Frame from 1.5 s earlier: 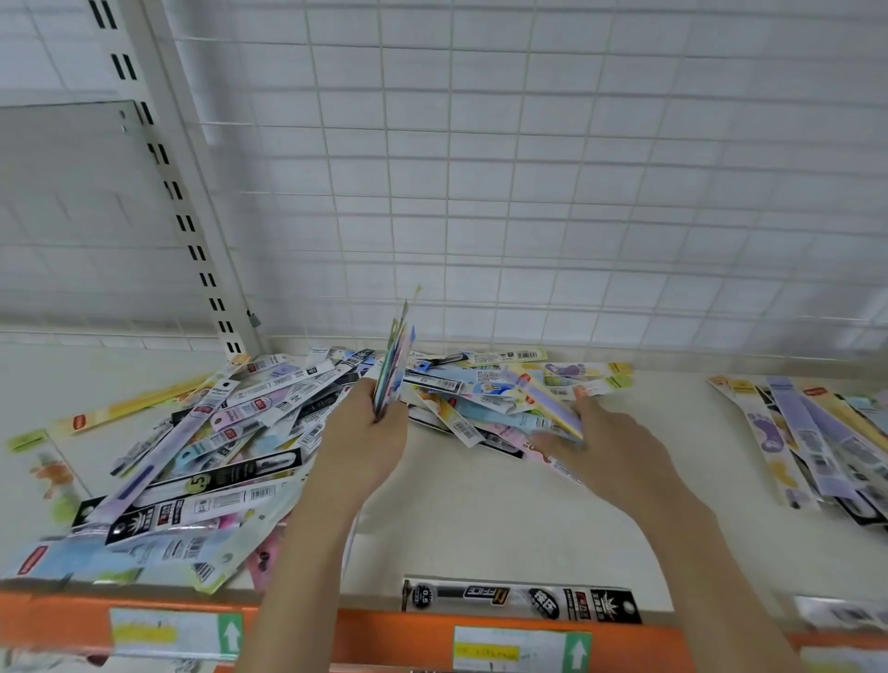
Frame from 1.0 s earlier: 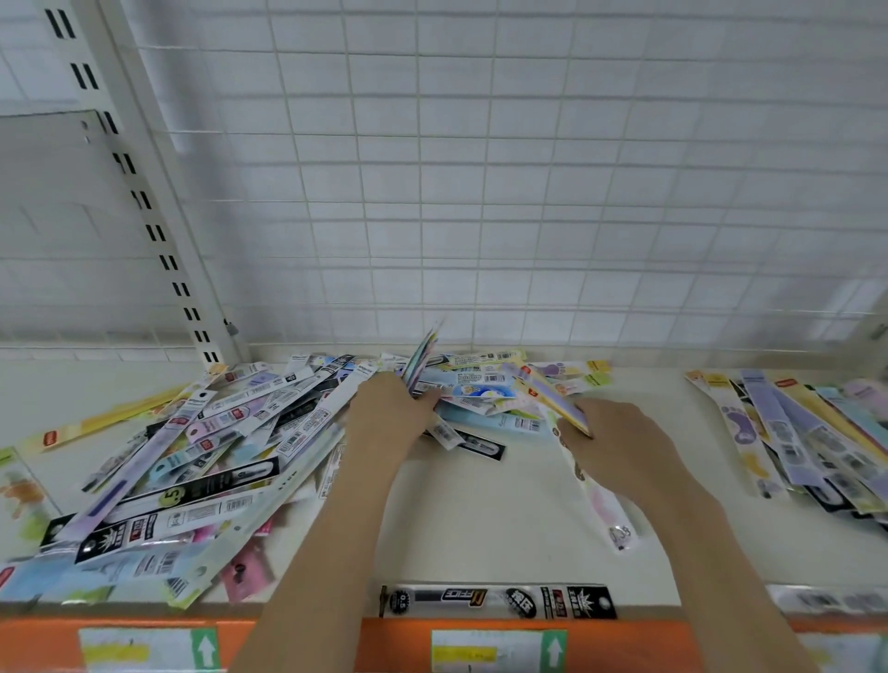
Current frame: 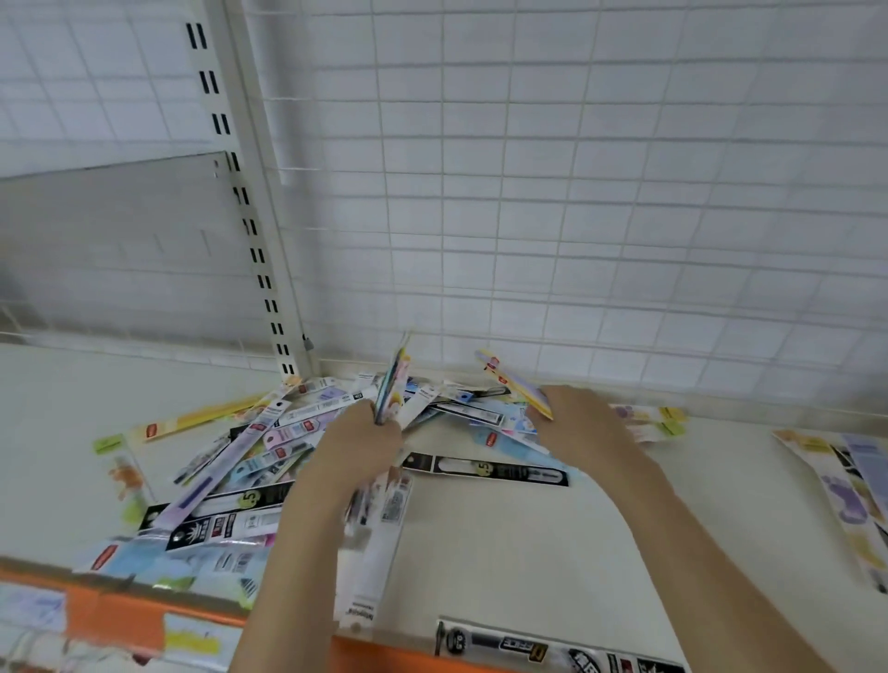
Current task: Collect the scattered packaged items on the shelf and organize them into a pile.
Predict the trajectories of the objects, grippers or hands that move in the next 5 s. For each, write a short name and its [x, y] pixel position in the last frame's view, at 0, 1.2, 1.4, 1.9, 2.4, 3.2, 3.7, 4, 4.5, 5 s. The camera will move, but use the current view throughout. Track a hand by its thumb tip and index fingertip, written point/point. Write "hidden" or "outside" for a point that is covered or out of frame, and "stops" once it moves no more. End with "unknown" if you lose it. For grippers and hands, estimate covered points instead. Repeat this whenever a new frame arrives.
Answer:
bunch of multicolored pen refill packets: [387, 402] [398, 418] [390, 407] [386, 376] [439, 352] [355, 330] [325, 320] [331, 320] [341, 335] [386, 356]
bunch of yellow, purple and black refill packets: [524, 391] [543, 421] [540, 422] [566, 396] [592, 419] [519, 396] [516, 402] [558, 392] [545, 422] [562, 414]
black refill packet with green 5: hidden hidden hidden hidden [493, 380] [421, 350] [421, 341] [421, 383] [422, 405] [430, 437]
left hand: [390, 413]/[389, 437] [407, 450]/[375, 442] [380, 414]/[363, 429] [393, 393]/[377, 408] [460, 368]/[429, 384] [391, 343]/[385, 358] [373, 317]/[373, 328] [359, 317]/[365, 319] [363, 329]/[364, 323] [435, 379]/[397, 387]
right hand: [532, 404]/[540, 417] [547, 449]/[554, 457] [541, 464]/[544, 461] [566, 421]/[565, 419] [587, 430]/[600, 446] [534, 409]/[542, 419] [526, 411]/[538, 420] [562, 403]/[576, 411] [551, 445]/[565, 451] [571, 425]/[582, 430]

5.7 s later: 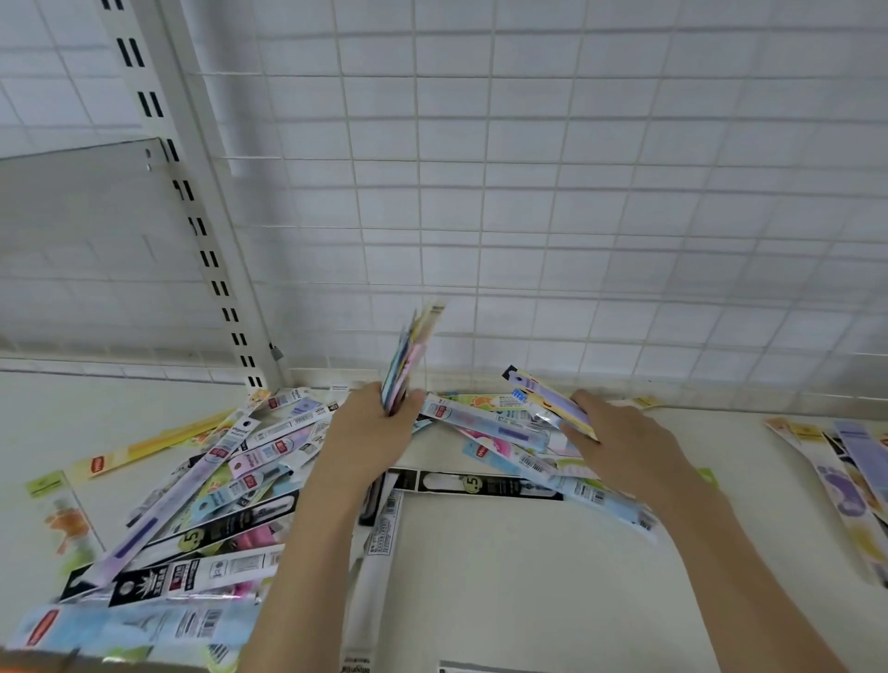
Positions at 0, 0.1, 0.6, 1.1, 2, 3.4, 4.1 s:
bunch of multicolored pen refill packets: [400, 377] [421, 377] [492, 388] [472, 379] [480, 413] [584, 449] [602, 467]
bunch of yellow, purple and black refill packets: [559, 405] [572, 408] [620, 427] [618, 425] [642, 438] [815, 443] [762, 465]
left hand: [419, 387]/[398, 418] [440, 401]/[409, 422] [505, 408]/[463, 411] [464, 420]/[461, 408] [487, 436]/[461, 450] [607, 467]/[607, 479] [637, 461]/[636, 471]
right hand: [562, 414]/[575, 419] [574, 417]/[590, 423] [617, 445]/[638, 443] [623, 452]/[642, 453] [627, 464]/[671, 485] [799, 459]/[815, 467] [761, 500]/[784, 491]

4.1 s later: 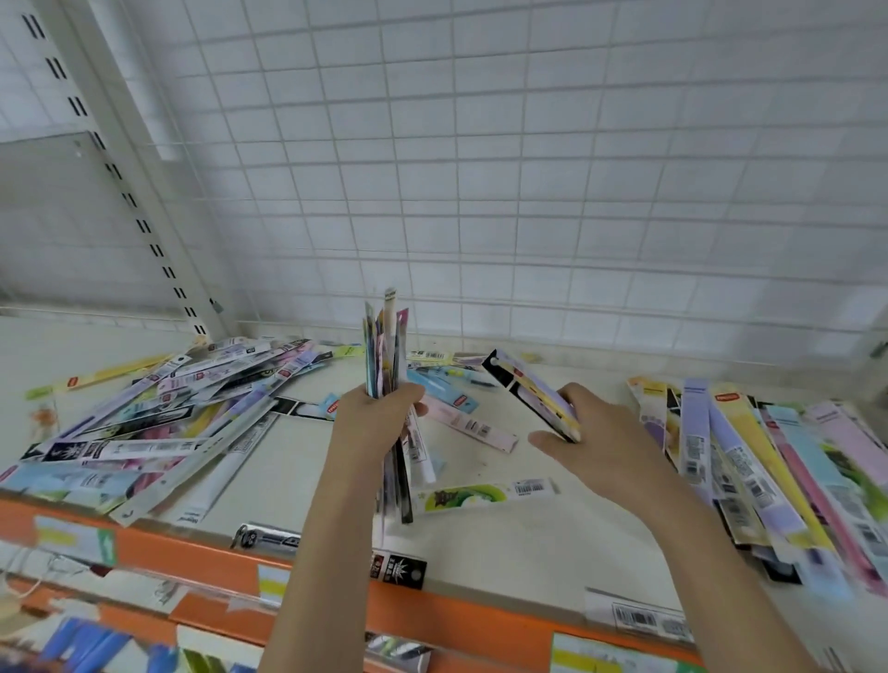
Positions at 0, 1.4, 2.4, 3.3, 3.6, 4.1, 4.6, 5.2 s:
bunch of multicolored pen refill packets: [387, 389] [361, 396] [364, 400] [317, 371] [376, 365] [493, 381] [570, 407] [624, 435]
bunch of yellow, purple and black refill packets: [538, 398] [508, 380] [504, 402] [508, 391] [623, 367] [807, 394] [746, 409] [781, 450]
pale pink refill packet: [465, 423] [465, 423] [458, 414] [535, 459] hidden hidden hidden hidden
light blue refill packet with barcode: [333, 407] [399, 450] [378, 487] [389, 452] [393, 440] [521, 468] [597, 484] hidden
left hand: [421, 387]/[418, 394] [367, 412]/[321, 408] [365, 450]/[336, 433] [341, 365]/[323, 379] [398, 354]/[389, 357] [530, 376]/[514, 377] [617, 416]/[575, 404] [609, 394]/[563, 371]
right hand: [528, 426]/[556, 422] [486, 392]/[507, 399] [477, 417]/[485, 413] [485, 407]/[499, 416] [565, 374]/[585, 370] [774, 410]/[783, 418] [738, 408]/[784, 386] [701, 471]/[686, 471]

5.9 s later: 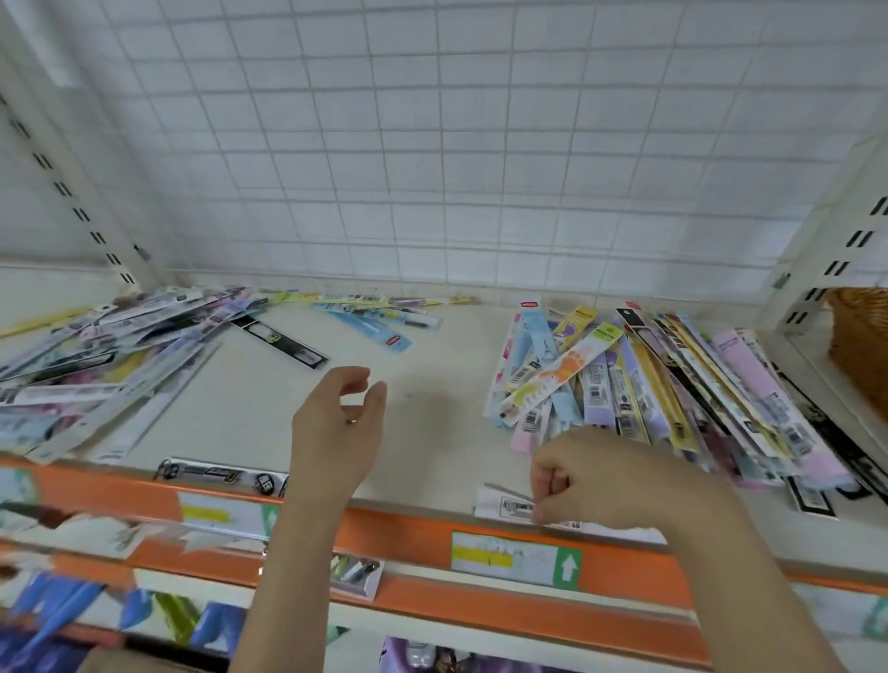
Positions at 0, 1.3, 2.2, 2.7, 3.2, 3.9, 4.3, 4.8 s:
black and silver refill packet: [229, 479] [239, 479] [21, 282] [83, 296] hidden hidden hidden hidden
white refill packet with barcode: [555, 516] [403, 308] [327, 322] [314, 332] hidden hidden hidden hidden
bunch of white, yellow and black refill packets: hidden hidden hidden hidden [147, 340] [146, 321] [110, 282] [218, 270]
bunch of blue and white refill packets: hidden hidden hidden hidden [297, 315] [309, 287] [322, 290] [358, 263]
black refill packet with green 5: [279, 341] [279, 341] [279, 341] [262, 332] hidden hidden hidden hidden
left hand: [374, 379]/[368, 365] [225, 474]/[228, 462] [60, 314]/[67, 345] [106, 325]/[105, 342] [144, 336]/[130, 351] [141, 318]/[121, 349] [120, 293]/[110, 324] [217, 286]/[192, 307]
right hand: [519, 512]/[537, 510] [337, 336]/[355, 359] [271, 323]/[292, 329] [278, 332]/[274, 342] [278, 319]/[303, 333] [322, 297]/[317, 317] [323, 296]/[341, 297] [372, 274]/[373, 294]

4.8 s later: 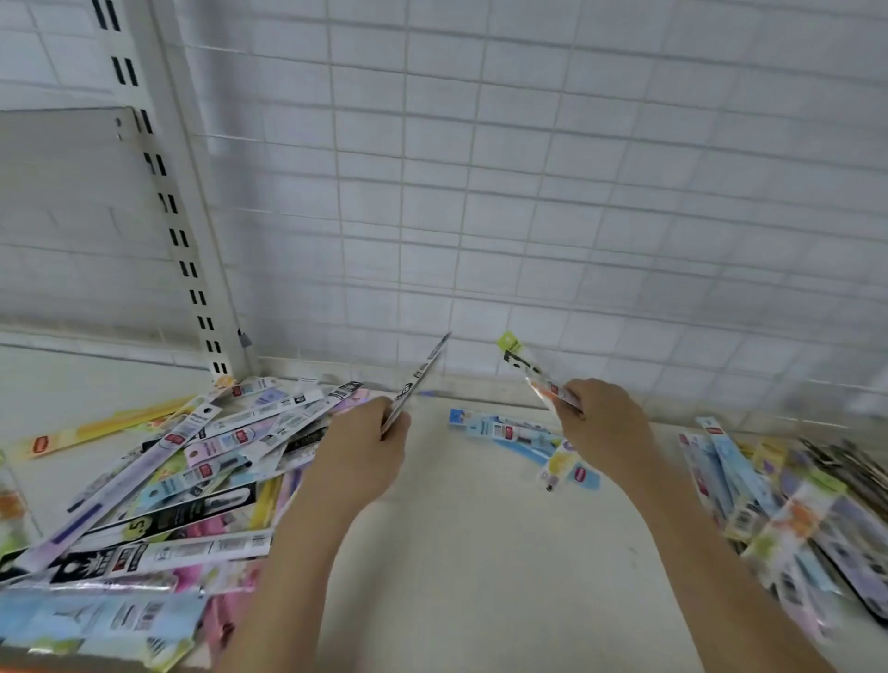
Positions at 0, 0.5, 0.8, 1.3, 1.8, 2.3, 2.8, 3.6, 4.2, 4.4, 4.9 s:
bunch of white, yellow and black refill packets: [409, 389] [578, 400] [597, 404] [456, 357] [405, 379] [372, 392] [298, 390] [348, 421] [207, 373] [227, 439] [256, 483]
bunch of blue and white refill packets: [545, 380] [665, 400] [698, 411] [584, 403] [530, 414] [522, 386] [487, 392] [476, 420] [423, 431] [369, 452] [417, 439]
blue refill packet with red logo: [541, 459] [541, 459] [541, 459] [541, 459] [541, 459] [541, 459] [514, 434] hidden hidden hidden hidden
yellow and purple refill packet: [561, 463] [561, 463] [590, 418] [450, 357] [402, 359] [369, 368] [303, 368] hidden hidden hidden hidden
left hand: [400, 405]/[385, 436] [562, 418]/[549, 429] [592, 425]/[562, 425] [452, 368]/[441, 384] [415, 383]/[405, 418] [378, 400]/[378, 428] [303, 404]/[292, 439] [339, 452]/[311, 459] [213, 395]/[224, 422] [220, 481]/[191, 498] [247, 534]/[197, 538]
right hand: [560, 393]/[571, 419] [647, 411]/[668, 431] [682, 410]/[687, 444] [586, 423]/[590, 434] [546, 428]/[552, 429] [530, 412]/[542, 406] [503, 412]/[501, 424] [483, 455]/[494, 456] [427, 466]/[443, 472] [370, 486]/[391, 496] [421, 468]/[434, 484]

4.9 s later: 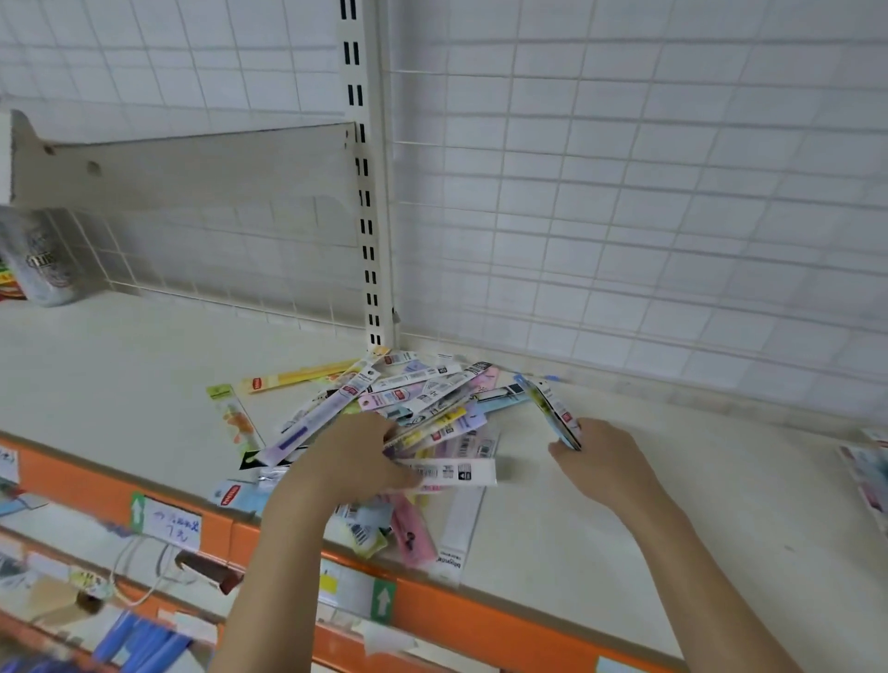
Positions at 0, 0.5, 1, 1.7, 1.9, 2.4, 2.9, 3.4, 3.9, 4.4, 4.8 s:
bunch of white, yellow and black refill packets: [430, 427] [425, 364] [408, 328] [409, 370] [427, 380] [467, 393] [366, 358] [385, 343] [387, 342] [418, 343] [439, 342]
bunch of blue and white refill packets: [555, 413] [564, 414] [564, 419] [564, 397] [560, 386] [588, 365] [612, 329] [569, 335] [542, 357] [604, 292] [576, 294]
pink patterned refill packet: hidden hidden [433, 448] [449, 424] [467, 414] [524, 449] [568, 315] hidden hidden hidden hidden
blue and white cartoon refill packet: hidden hidden hidden hidden hidden hidden hidden [550, 376] [520, 372] [552, 340] [575, 385]
left hand: [420, 469]/[389, 462] [430, 390]/[420, 405] [429, 346]/[437, 379] [469, 404]/[464, 394] [494, 422]/[468, 413] [498, 433]/[478, 456] [394, 358]/[394, 385] [403, 354]/[417, 349] [396, 364]/[412, 352] [426, 361]/[438, 358] [437, 364]/[419, 372]
right hand: [557, 441]/[572, 455] [565, 442]/[583, 457] [563, 441]/[581, 457] [552, 413]/[575, 436] [537, 398]/[569, 427] [542, 384]/[566, 411] [561, 330]/[544, 346] [574, 364]/[578, 362] [556, 373]/[563, 373] [591, 315]/[589, 316] [574, 312]/[580, 323]

